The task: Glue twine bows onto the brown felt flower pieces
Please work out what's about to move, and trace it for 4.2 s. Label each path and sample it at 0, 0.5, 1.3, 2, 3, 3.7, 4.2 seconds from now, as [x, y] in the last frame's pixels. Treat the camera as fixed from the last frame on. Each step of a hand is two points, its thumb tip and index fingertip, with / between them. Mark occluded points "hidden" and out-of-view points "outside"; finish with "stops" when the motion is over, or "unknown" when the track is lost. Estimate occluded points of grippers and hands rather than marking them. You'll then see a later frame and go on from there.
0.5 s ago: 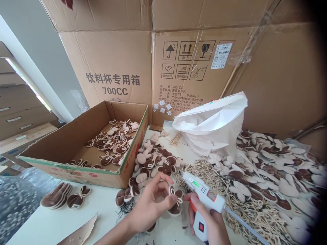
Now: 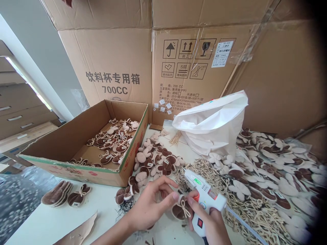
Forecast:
white hot glue gun: [204, 195] [211, 192] [214, 193] [211, 193] [209, 195] [206, 195] [205, 197]
brown felt piece with twine bow: [181, 209] [183, 203] [188, 198] [185, 197] [181, 197] [181, 198] [180, 200]
left hand: [178, 193]/[178, 189] [168, 195]/[169, 194] [176, 197]/[179, 200] [182, 207]/[184, 208] [177, 203]/[176, 182] [182, 208]/[183, 190] [183, 206]/[182, 198]
right hand: [188, 192]/[189, 200] [193, 191]/[194, 199] [197, 188]/[198, 193] [194, 190]/[196, 194] [192, 191]/[193, 196] stops

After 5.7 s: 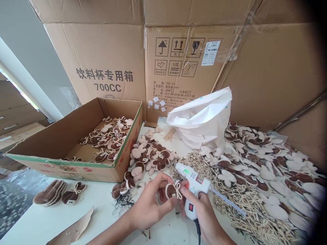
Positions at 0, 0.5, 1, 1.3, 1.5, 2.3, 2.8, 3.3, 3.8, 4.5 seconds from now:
brown felt piece with twine bow: [174, 191] [174, 190] [174, 191] [175, 190] [175, 191] [173, 187] [172, 184] [171, 185] [170, 185] [172, 187]
left hand: [178, 198]/[174, 187] [176, 197]/[175, 188] [177, 198]/[175, 188] [175, 199]/[175, 187] [176, 202]/[176, 187] [174, 185]/[175, 185] [172, 183]/[173, 178] [168, 180]/[171, 179] stops

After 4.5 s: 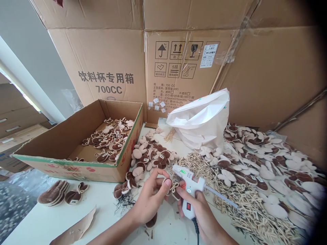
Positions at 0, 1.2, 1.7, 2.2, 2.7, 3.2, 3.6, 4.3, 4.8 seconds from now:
brown felt piece with twine bow: [172, 187] [173, 187] [172, 187] [172, 188] [174, 181] [175, 181] [174, 181] [172, 185] [172, 185]
left hand: [170, 179]/[169, 180] [170, 179]/[168, 180] [165, 173]/[169, 180] [163, 173]/[163, 191] [171, 180]/[165, 183] [169, 178]/[165, 193] [173, 181]/[172, 186] [181, 193]/[180, 192] [178, 190]/[179, 194]
right hand: [176, 184]/[179, 187] [177, 183]/[180, 186] [178, 183]/[180, 184] [178, 183]/[180, 185] [178, 182]/[180, 189] [178, 183]/[181, 190] [178, 185]/[180, 191] stops

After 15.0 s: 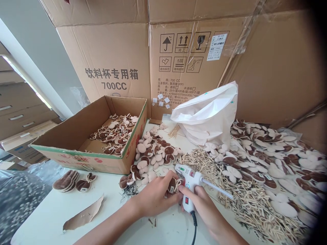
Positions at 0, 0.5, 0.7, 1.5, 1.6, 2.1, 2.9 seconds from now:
brown felt piece with twine bow: [175, 186] [175, 186] [175, 186] [174, 186] [175, 185] [169, 177] [167, 169]
left hand: [180, 195]/[180, 184] [180, 195]/[180, 184] [180, 195]/[181, 184] [180, 195]/[180, 182] [180, 195]/[180, 182] [175, 180]/[172, 175] [163, 162]/[169, 163]
right hand: [180, 183]/[181, 187] [179, 182]/[180, 186] [179, 182]/[181, 187] [181, 181]/[183, 187] [181, 180]/[183, 188] [183, 175]/[187, 189] [185, 175]/[189, 188]

